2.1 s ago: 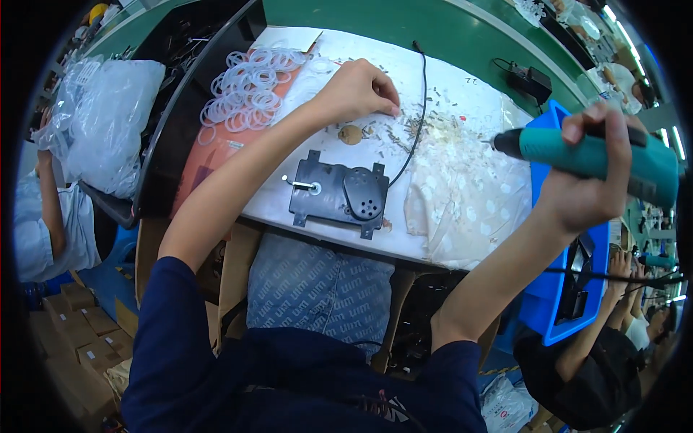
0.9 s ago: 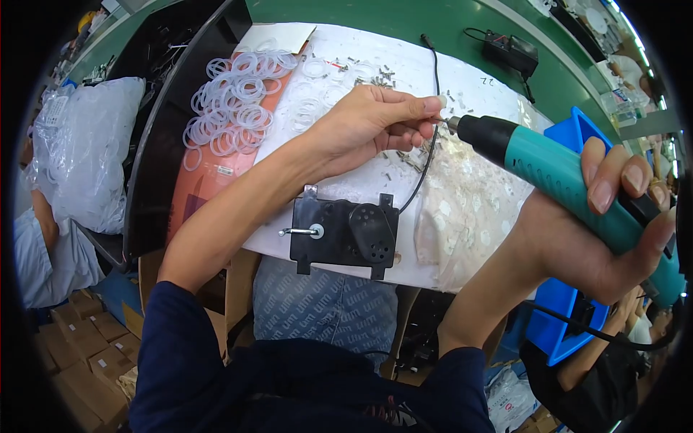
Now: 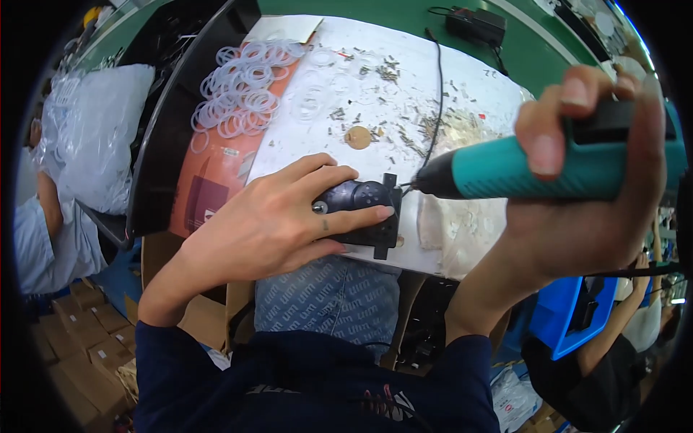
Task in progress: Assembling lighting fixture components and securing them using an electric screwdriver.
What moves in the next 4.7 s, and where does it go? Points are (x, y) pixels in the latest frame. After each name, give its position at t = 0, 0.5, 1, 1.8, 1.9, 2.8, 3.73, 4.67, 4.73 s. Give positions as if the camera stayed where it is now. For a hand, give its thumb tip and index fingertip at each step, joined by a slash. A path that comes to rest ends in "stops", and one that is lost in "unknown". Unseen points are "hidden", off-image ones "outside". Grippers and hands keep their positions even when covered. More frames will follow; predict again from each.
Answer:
teal electric screwdriver: (547, 168) (610, 171) (612, 152) (606, 185) (606, 205) (566, 194) (538, 249) (507, 236) (501, 240)
black motor assembly with cable: (352, 213) (363, 212) (362, 211) (359, 212) (360, 214) (353, 214) (344, 217) (365, 220) (363, 218)
left hand: (332, 249)/(380, 214) (338, 249)/(397, 218) (338, 248)/(397, 217) (341, 249)/(391, 212) (350, 249)/(391, 208) (347, 163)/(349, 130) (347, 242)/(381, 188) (358, 239)/(393, 207) (358, 239)/(393, 207)
right hand: (668, 143)/(616, 81) (621, 142)/(570, 103) (542, 106)/(526, 83) (482, 167)/(534, 106) (560, 227)/(582, 132) (666, 241)/(652, 184) unknown

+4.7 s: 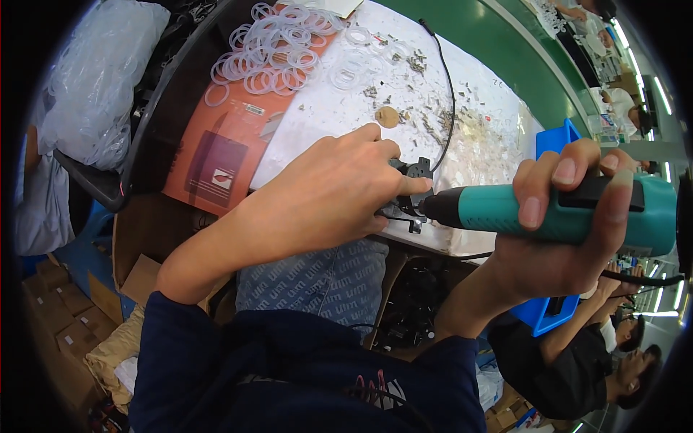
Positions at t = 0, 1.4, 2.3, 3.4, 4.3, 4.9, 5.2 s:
teal electric screwdriver: (552, 212) (532, 281) (551, 303) (559, 314) (562, 211) (565, 273) (455, 255)
black motor assembly with cable: hidden hidden hidden (324, 148) (352, 143) (381, 168) (367, 155)
translucent rubber ring belt: hidden hidden hidden hidden hidden (408, 171) (387, 153)
left hand: (383, 213)/(423, 185) (271, 352)/(276, 344) outside (300, 124)/(302, 111) (343, 67)/(342, 58) (410, 149)/(408, 143) (389, 126)/(389, 113)
right hand: (626, 199)/(605, 153) (596, 329)/(597, 296) (557, 329)/(564, 312) (578, 342)/(590, 313) (581, 187)/(583, 181) (549, 243)/(573, 236) (415, 240)/(448, 216)

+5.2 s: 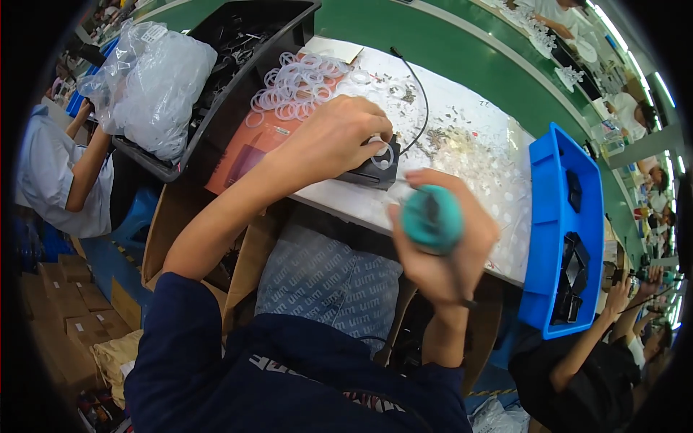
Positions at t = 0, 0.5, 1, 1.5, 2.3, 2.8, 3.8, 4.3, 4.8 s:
teal electric screwdriver: (431, 219) (385, 214) (382, 196) (386, 185) (407, 223) (464, 217) (551, 207) (554, 203) (556, 201)
black motor assembly with cable: (370, 162) (383, 142) hidden hidden (388, 171) (369, 164) stops
left hand: (384, 137)/(384, 129) (387, 139)/(392, 128) (388, 142)/(395, 135) (400, 126)/(411, 102) (401, 131)/(407, 107) (360, 188)/(356, 121) (353, 200)/(345, 128) (376, 90)/(376, 80) (400, 95)/(398, 89)
right hand: (399, 209)/(419, 184) (373, 219)/(424, 151) (381, 198)/(395, 146) (382, 185)/(384, 138) (420, 221)/(417, 167) unknown

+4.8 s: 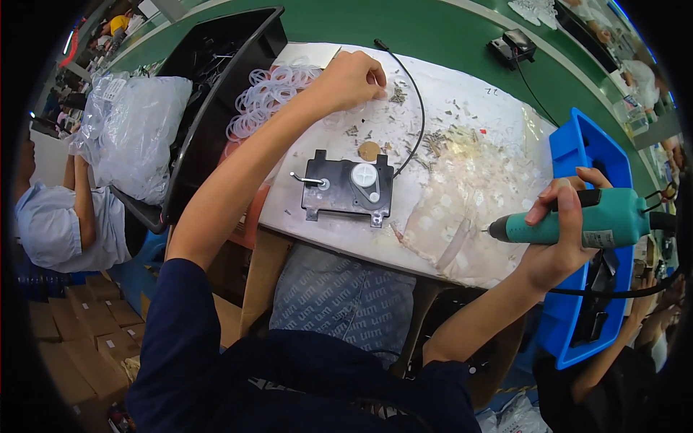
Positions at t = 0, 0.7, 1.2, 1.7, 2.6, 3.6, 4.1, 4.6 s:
teal electric screwdriver: (574, 222) (570, 213) (558, 201) (547, 199) (531, 209) (603, 138) (537, 110) (526, 113)
small metal screw: hidden hidden hidden hidden hidden (399, 116) (417, 124) (412, 123)
left hand: (381, 93)/(379, 86) (383, 87)/(381, 82) (213, 45)/(220, 36) (207, 91)/(203, 63) (361, 180)/(391, 173) (396, 118)/(392, 108) (406, 122)/(419, 93) (407, 129)/(430, 82)
right hand: (569, 187)/(582, 162) (555, 178)/(571, 149) (549, 172)/(566, 147) (505, 169)/(535, 135) (472, 186)/(507, 160) (589, 70)/(597, 51) (579, 69)/(582, 44) (565, 71)/(570, 55)

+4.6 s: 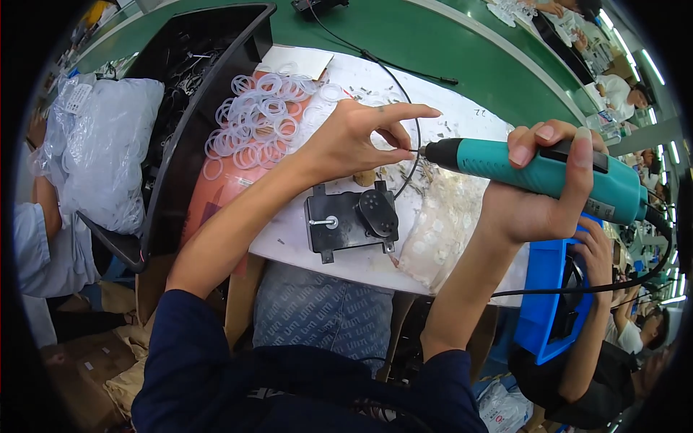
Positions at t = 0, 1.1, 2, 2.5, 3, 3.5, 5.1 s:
teal electric screwdriver: (539, 173) (495, 233) (483, 215) (530, 249) (569, 265) (576, 208) (558, 189)
black motor assembly with cable: (351, 220) (348, 225) (347, 225) (351, 221) (351, 221) (351, 221) (365, 224)
small metal screw: (415, 153) (353, 234) (339, 231) hidden hidden hidden hidden
small metal screw: hidden hidden hidden hidden (377, 106) (425, 151) (460, 224)
left hand: (407, 156)/(439, 114) (386, 214)/(428, 202) (386, 215)/(426, 189) (395, 159)/(416, 134) (375, 105)/(371, 97) (413, 145)/(417, 117) (337, 245)/(382, 211)
right hand: (584, 148)/(589, 128) (600, 213)/(575, 142) (495, 153)/(514, 123) (597, 292)/(613, 215) (630, 304)/(642, 254) (641, 214)/(632, 189) (591, 147)/(571, 117)

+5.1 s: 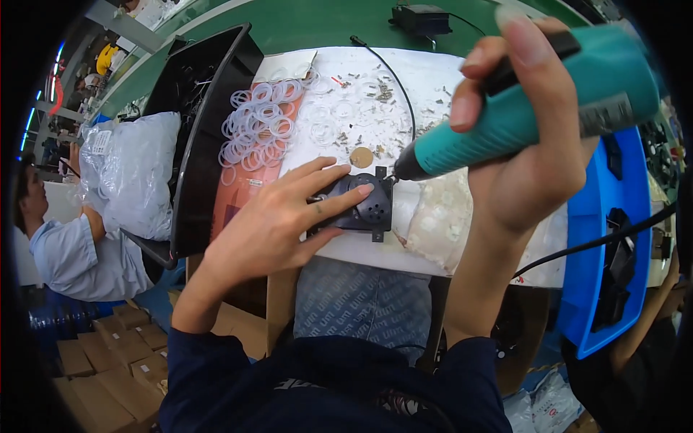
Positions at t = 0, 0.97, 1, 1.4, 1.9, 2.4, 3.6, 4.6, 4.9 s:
teal electric screwdriver: (525, 108) (500, 80) (497, 75) (488, 73) (598, 255) (570, 253) hidden (487, 186) (489, 170)
black motor assembly with cable: (350, 204) (347, 204) (346, 203) (352, 200) outside (437, 21) (307, 26) stops
black motor assembly with cable: (420, 19) (420, 19) (420, 19) (420, 19) (420, 19) (420, 19) (285, 224) (290, 227) (308, 205)
right hand: (539, 28)/(504, 8) (406, 52)/(420, 46) (398, 54)/(413, 48) (380, 76)/(411, 66) (631, 260)/(632, 232) (574, 246)/(584, 223) (539, 106)/(542, 106) (492, 108)/(502, 108) (466, 85)/(491, 76)

